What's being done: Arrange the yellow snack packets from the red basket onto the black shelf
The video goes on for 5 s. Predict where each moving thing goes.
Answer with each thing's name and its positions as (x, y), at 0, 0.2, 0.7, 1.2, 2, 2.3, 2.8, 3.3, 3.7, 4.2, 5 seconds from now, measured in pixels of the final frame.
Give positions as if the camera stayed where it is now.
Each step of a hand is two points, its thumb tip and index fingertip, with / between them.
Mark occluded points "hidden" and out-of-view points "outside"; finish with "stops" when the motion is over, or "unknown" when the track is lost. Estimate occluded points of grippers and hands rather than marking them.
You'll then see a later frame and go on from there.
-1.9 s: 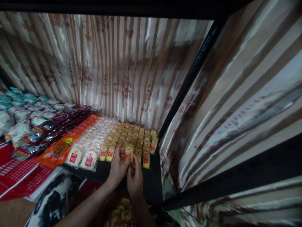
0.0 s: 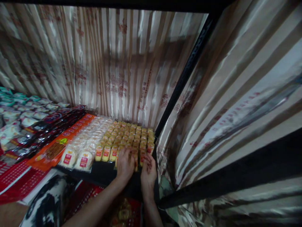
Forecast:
yellow snack packet: hidden (126, 166) (125, 167) (129, 155) (157, 152) (153, 151) (149, 155) (149, 155) (149, 155) (149, 155) hidden
yellow snack packet: hidden (119, 159) (119, 159) (119, 159) (119, 159) (119, 159) (119, 159) (116, 163) (114, 166) (126, 156) (153, 160)
left hand: (131, 155)/(134, 152) (119, 165)/(121, 161) (123, 169)/(122, 163) (129, 158)/(125, 155) (155, 153)/(157, 147) (151, 152)/(152, 148) (136, 153)/(139, 148) (115, 159)/(114, 152) (115, 165)/(113, 158) (128, 156)/(127, 151) (145, 162)/(147, 159)
right hand: (145, 161)/(146, 155) (131, 167)/(128, 162) (130, 171)/(128, 164) (136, 167)/(132, 161) (153, 164)/(158, 155) (148, 164)/(152, 155) (147, 164)/(150, 156) (121, 173)/(117, 162) (122, 172)/(117, 163) (133, 167)/(132, 158) (151, 163)/(158, 158)

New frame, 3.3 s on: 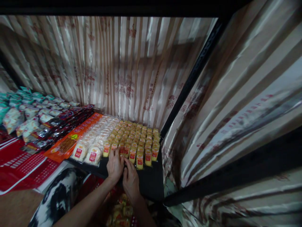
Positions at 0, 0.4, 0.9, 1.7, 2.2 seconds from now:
yellow snack packet: (123, 159) (121, 162) (133, 153) (159, 159) (156, 158)
left hand: (122, 156)/(121, 149) (121, 162)/(120, 155) (135, 154)/(133, 148) (150, 161)/(152, 158) (147, 160)/(149, 156)
right hand: (127, 169)/(124, 159) (128, 168)/(124, 160) (139, 164)/(138, 156) (156, 162)/(164, 158) (153, 158)/(158, 156)

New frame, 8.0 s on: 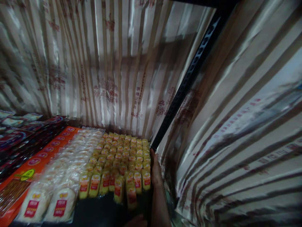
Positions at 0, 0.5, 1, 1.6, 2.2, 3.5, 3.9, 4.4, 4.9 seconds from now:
yellow snack packet: (132, 199) (132, 199) (132, 199) (129, 198) (133, 200) (155, 146) (153, 148) (153, 150) (152, 152)

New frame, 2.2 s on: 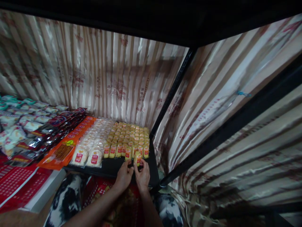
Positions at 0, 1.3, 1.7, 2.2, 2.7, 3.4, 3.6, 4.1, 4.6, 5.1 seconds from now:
yellow snack packet: (138, 160) (154, 130) (153, 133) (153, 134) (152, 136) (152, 134) (152, 134) (152, 134) hidden hidden
yellow snack packet: (128, 154) (128, 154) (128, 154) (128, 154) (128, 154) (128, 154) (128, 154) (130, 156) (152, 135) (154, 135)
left hand: (131, 167)/(131, 161) (154, 130)/(156, 128) (153, 133)/(155, 133) unknown
right hand: (136, 164)/(140, 160) (147, 148)/(149, 145) (147, 149)/(150, 144) stops

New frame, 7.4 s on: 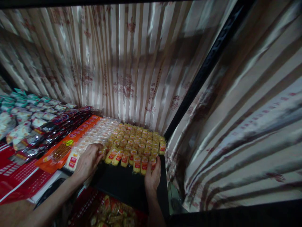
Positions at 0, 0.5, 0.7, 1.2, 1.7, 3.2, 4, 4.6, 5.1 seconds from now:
yellow snack packet: (103, 153) (101, 146) (103, 145) (155, 147) (166, 149) (163, 153) (163, 153) hidden hidden
yellow snack packet: (110, 156) (110, 156) (110, 156) (110, 156) (110, 156) (111, 155) (112, 149) (165, 153) (166, 157)
left hand: (103, 154)/(102, 151) (101, 146)/(102, 139) (102, 142)/(103, 136) (152, 144)/(155, 138) (165, 151)/(167, 152) (111, 158)/(111, 149) (117, 150)/(112, 139) (165, 155)/(166, 147) (166, 158)/(166, 153)

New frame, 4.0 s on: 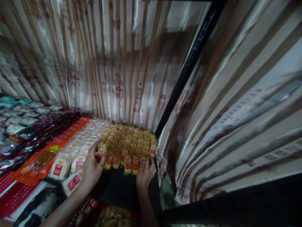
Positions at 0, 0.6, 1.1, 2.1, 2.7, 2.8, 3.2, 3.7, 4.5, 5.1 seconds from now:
yellow snack packet: (101, 151) (155, 150) (156, 154) (154, 154) (152, 157) (152, 157) (152, 157) hidden hidden hidden
yellow snack packet: (109, 161) (109, 161) (109, 161) (109, 161) (106, 160) (106, 159) (104, 158) (150, 160) (155, 160) (153, 163)
left hand: (106, 152)/(100, 141) (155, 153)/(156, 145) (156, 155)/(156, 150) (154, 151)/(155, 150) (107, 158)/(108, 154) (107, 158)/(108, 154) (103, 160)/(104, 155) (145, 160)/(150, 152) (153, 161)/(156, 156) (124, 164)/(124, 155)
right hand: (144, 162)/(147, 155) (143, 164)/(148, 158) (143, 164)/(146, 159) (144, 164)/(147, 159) (143, 165)/(146, 159) (142, 167)/(145, 161) (142, 173)/(145, 165) (153, 176)/(155, 168) (152, 175)/(153, 168) (148, 174)/(150, 168)

